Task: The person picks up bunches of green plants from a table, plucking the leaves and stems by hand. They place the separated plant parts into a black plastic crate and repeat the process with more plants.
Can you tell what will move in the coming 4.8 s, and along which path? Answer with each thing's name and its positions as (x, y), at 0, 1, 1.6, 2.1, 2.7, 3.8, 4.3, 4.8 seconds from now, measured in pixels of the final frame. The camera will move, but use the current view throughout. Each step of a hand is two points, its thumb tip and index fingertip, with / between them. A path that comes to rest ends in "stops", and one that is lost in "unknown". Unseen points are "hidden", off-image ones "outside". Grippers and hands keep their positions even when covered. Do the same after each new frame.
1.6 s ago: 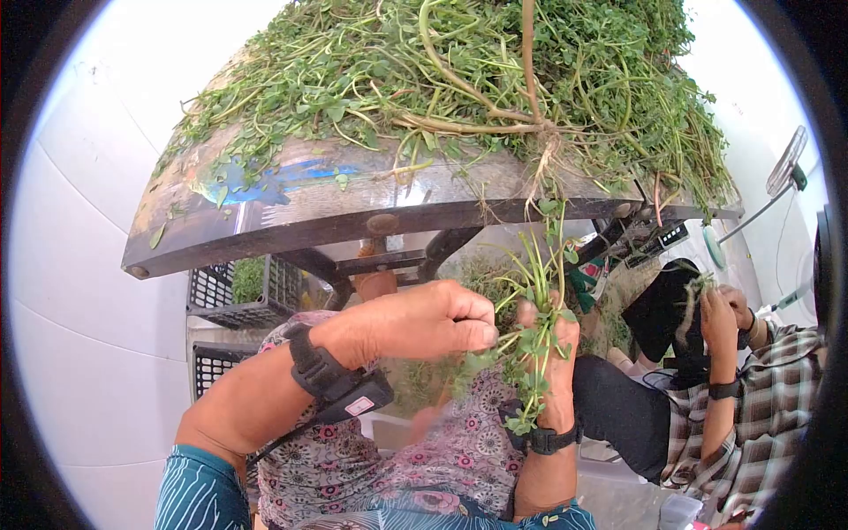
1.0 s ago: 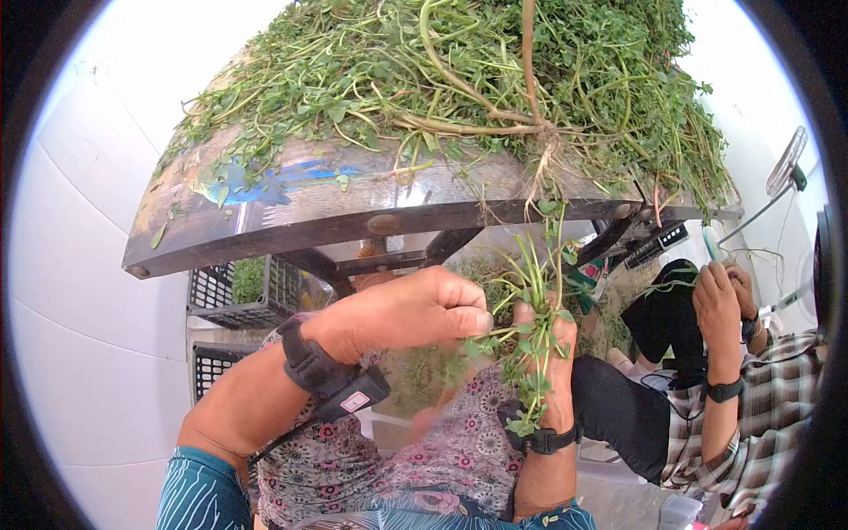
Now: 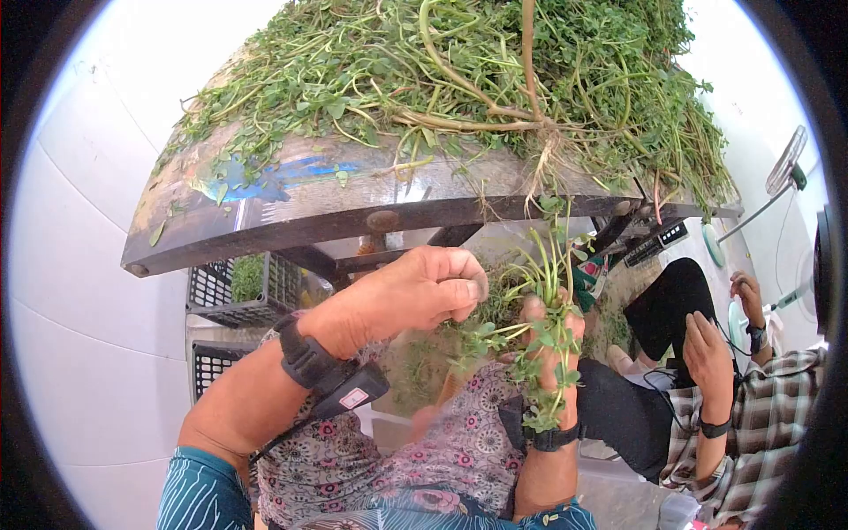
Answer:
left hand: (487, 295)/(481, 303) (487, 327)/(481, 330) (493, 265)/(488, 284) (477, 268)/(482, 271) (506, 313)/(506, 306) (489, 318)/(483, 320) (481, 325)/(475, 329) (479, 290)/(473, 305)
right hand: (532, 300)/(530, 306) (523, 293)/(524, 301) (522, 310)/(518, 314) (520, 325)/(522, 301) (507, 324)/(510, 297) (521, 302)/(524, 301) (520, 304)/(518, 304) (509, 297)/(511, 298)

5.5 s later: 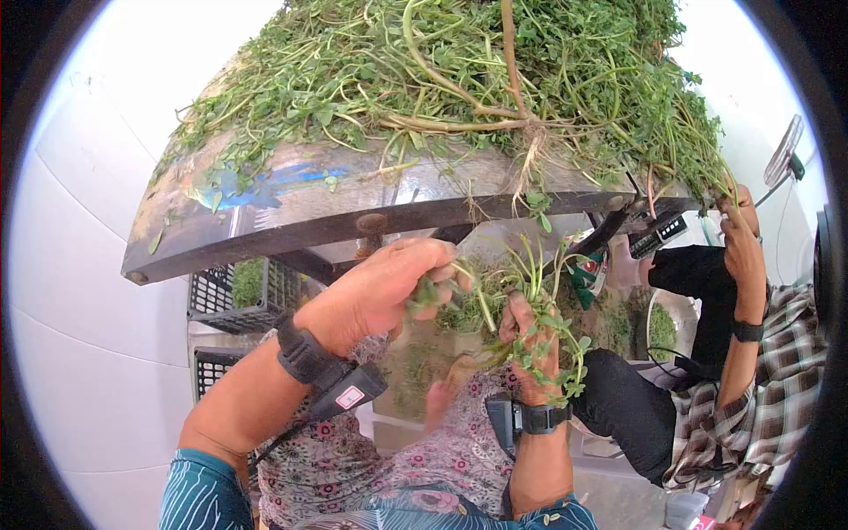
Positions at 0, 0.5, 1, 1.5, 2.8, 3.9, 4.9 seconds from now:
bunch of leafy green stems: (538, 318) (535, 317) (533, 317) (534, 317) (538, 318) (538, 324) (523, 327)
left hand: (448, 252)/(443, 270) (440, 230)/(440, 260) (449, 239)/(441, 272) (454, 248)/(445, 274) (485, 275)/(458, 306) (480, 281)/(455, 307) (481, 289)/(463, 310)
right hand: (516, 309)/(513, 307) (514, 306)/(504, 313) (510, 315)/(504, 312) (516, 309)/(507, 319) (516, 306)/(507, 307) (511, 309)/(512, 307) (492, 317)/(488, 301)

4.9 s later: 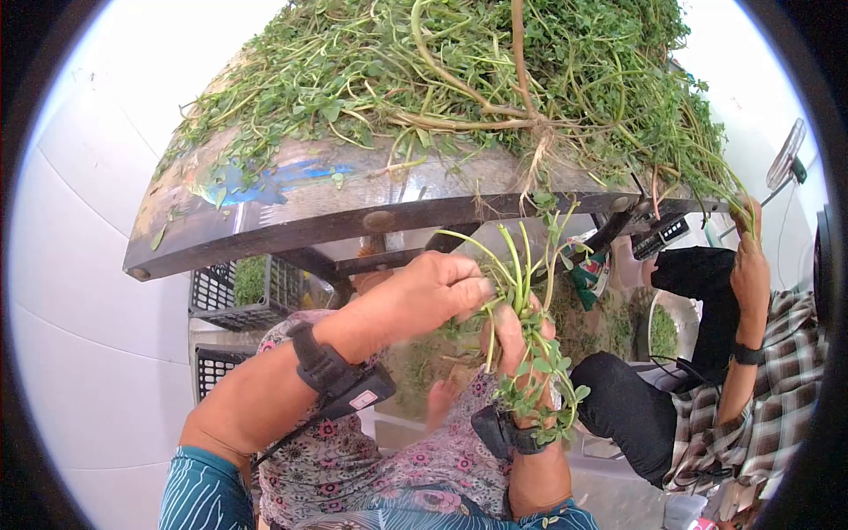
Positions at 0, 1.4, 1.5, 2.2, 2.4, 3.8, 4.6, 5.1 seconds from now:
bunch of leafy green stems: (529, 326) (514, 327) (517, 328) (543, 315) (533, 316) (535, 321) (546, 320) (574, 319)
handful of plucked leafy tips: hidden hidden hidden (409, 277) (404, 273) (452, 275) (464, 308) hidden
left hand: (487, 288)/(470, 308) (484, 305)/(465, 320) (483, 304)/(463, 321) (439, 225)/(444, 249) (430, 228)/(442, 243) (485, 285)/(493, 278) (479, 278)/(486, 295) (482, 274)/(475, 300)
right hand: (498, 316)/(494, 300) (489, 321)/(490, 303) (492, 319)/(493, 302) (514, 301)/(509, 300) (504, 303)/(490, 297) (507, 307)/(491, 313) (520, 312)/(503, 318) (543, 305)/(541, 307)

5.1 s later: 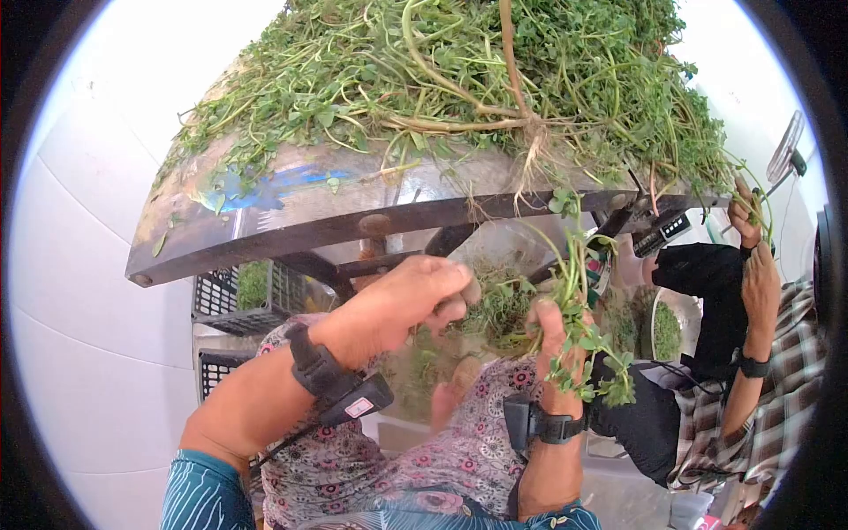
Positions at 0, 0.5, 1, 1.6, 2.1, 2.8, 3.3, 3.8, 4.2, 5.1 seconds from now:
bunch of leafy green stems: (572, 318) (544, 324) (543, 325) (579, 315) (568, 324) (544, 338) (535, 340) (520, 335) (508, 328) (540, 326)
handful of plucked leafy tips: hidden hidden hidden hidden hidden (361, 334) (214, 373) (217, 337) hidden hidden
left hand: (478, 274)/(471, 301) (491, 294)/(483, 305) (489, 311)/(485, 317) (489, 329)/(471, 342) (458, 295)/(463, 307) (409, 266)/(408, 289) (201, 334)/(201, 338) (202, 321)/(209, 319) (208, 315)/(219, 314) (511, 305)/(507, 309)
right hand: (541, 305)/(539, 306) (512, 312)/(516, 302) (510, 314)/(512, 300) (557, 301)/(554, 299) (540, 318)/(534, 312) (532, 313)/(532, 323) (532, 306)/(526, 317) (517, 307)/(515, 320) (499, 304)/(499, 311) (541, 303)/(520, 297)

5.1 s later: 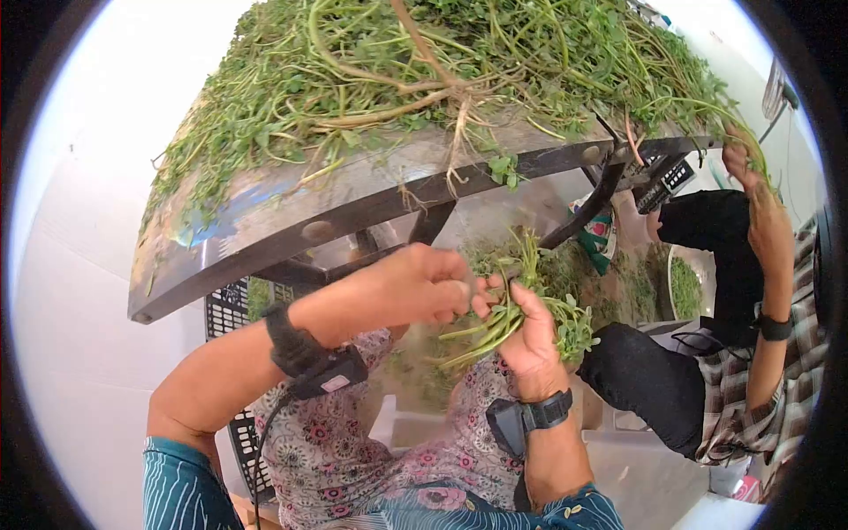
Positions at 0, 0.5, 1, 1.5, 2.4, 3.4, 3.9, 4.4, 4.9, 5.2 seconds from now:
bunch of leafy green stems: (519, 307) (512, 285) (527, 292) (528, 291) (506, 299) (505, 302) (509, 300) (522, 299) (509, 303) (539, 303)
left hand: (467, 292)/(468, 297) (481, 282)/(474, 290) (480, 290)/(482, 295) (480, 295)/(479, 297) (471, 278)/(469, 276) (458, 279)/(453, 278) (466, 274)/(459, 269) (462, 278)/(468, 275) (477, 286)/(472, 287) (466, 272)/(462, 273)
right hand: (515, 283)/(494, 278) (492, 273)/(468, 269) (510, 275)/(489, 266) (513, 278)/(497, 273) (474, 302)/(468, 312) (477, 301)/(470, 304) (487, 299)/(476, 305) (498, 288)/(489, 291) (477, 297)/(481, 295) (510, 287)/(495, 295)

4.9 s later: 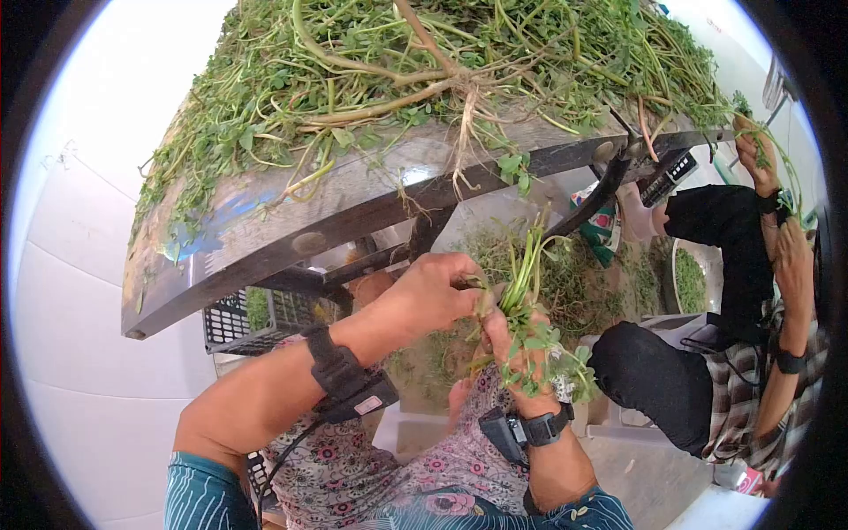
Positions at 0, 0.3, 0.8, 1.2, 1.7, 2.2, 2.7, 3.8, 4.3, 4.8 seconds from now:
bunch of leafy green stems: (519, 313) (551, 311) (539, 310) (535, 309) (528, 313) (530, 312) (511, 317) (510, 328) stops
left hand: (485, 297)/(480, 297) (473, 282)/(469, 283) (466, 274)/(464, 274) (468, 266)/(461, 275) (475, 286)/(468, 303) (452, 255)/(462, 262) (477, 295)/(480, 305) (489, 330)/(498, 315) (483, 325)/(490, 308) (481, 313)/(485, 299)
right hand: (485, 307)/(489, 303) (520, 295)/(504, 302) (509, 300)/(494, 301) (503, 303)/(493, 308) (492, 311)/(489, 302) (502, 305)/(491, 319) (483, 330)/(483, 321) (462, 333)/(471, 318) (463, 330)/(467, 330) (463, 328)/(467, 345)

